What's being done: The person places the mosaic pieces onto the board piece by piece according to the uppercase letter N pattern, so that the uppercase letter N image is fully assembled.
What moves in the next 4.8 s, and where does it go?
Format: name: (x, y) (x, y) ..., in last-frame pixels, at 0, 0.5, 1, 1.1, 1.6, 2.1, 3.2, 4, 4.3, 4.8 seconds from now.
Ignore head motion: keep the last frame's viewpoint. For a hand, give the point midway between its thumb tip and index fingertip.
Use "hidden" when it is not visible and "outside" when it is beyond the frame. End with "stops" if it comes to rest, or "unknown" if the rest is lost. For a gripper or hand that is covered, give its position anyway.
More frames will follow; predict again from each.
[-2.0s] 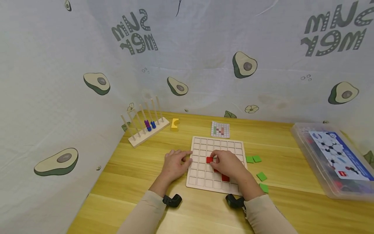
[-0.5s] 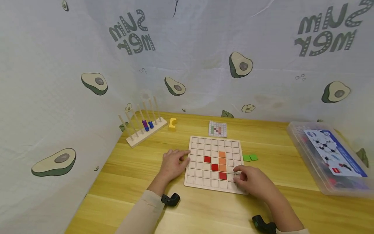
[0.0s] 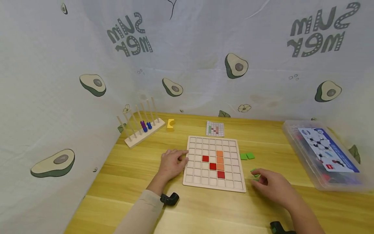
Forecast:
green square tile: hidden (257, 183) (256, 183) (254, 182) (236, 171) (217, 169) (199, 153) stops
right hand: (258, 181) (268, 185) (266, 186) (263, 184) (246, 175) (227, 173) (208, 156) (207, 153) (207, 152) (210, 150)

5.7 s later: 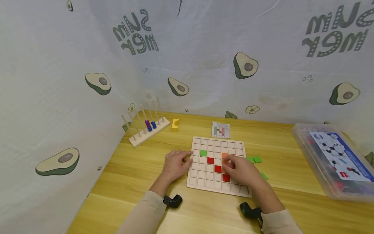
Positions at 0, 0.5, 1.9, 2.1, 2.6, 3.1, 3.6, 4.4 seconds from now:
green square tile: (264, 176) hidden (262, 177) (262, 177) (256, 173) (232, 168) (212, 166) (205, 159)
right hand: (230, 167) (240, 167) (269, 178) (270, 179) (264, 176) (241, 172) (221, 169) (213, 161)

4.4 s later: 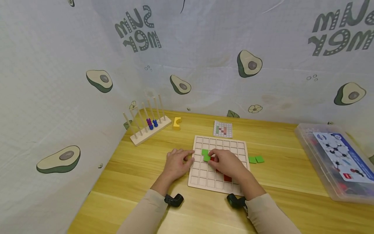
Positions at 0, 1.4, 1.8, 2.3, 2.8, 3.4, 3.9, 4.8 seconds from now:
right hand: (215, 161) (220, 163) (231, 166) (252, 162) (257, 163) (257, 164) (260, 162) (252, 161)

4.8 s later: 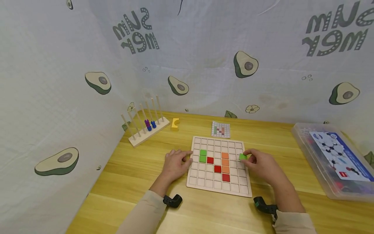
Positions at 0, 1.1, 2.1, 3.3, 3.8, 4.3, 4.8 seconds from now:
green square tile: (243, 157) (203, 165) stops
green square tile: (257, 158) (257, 158) (257, 158) (258, 160) (258, 159) (258, 158) (248, 159)
right hand: (250, 161) (210, 168) (209, 164) (264, 162) (267, 160) (268, 161) (258, 165)

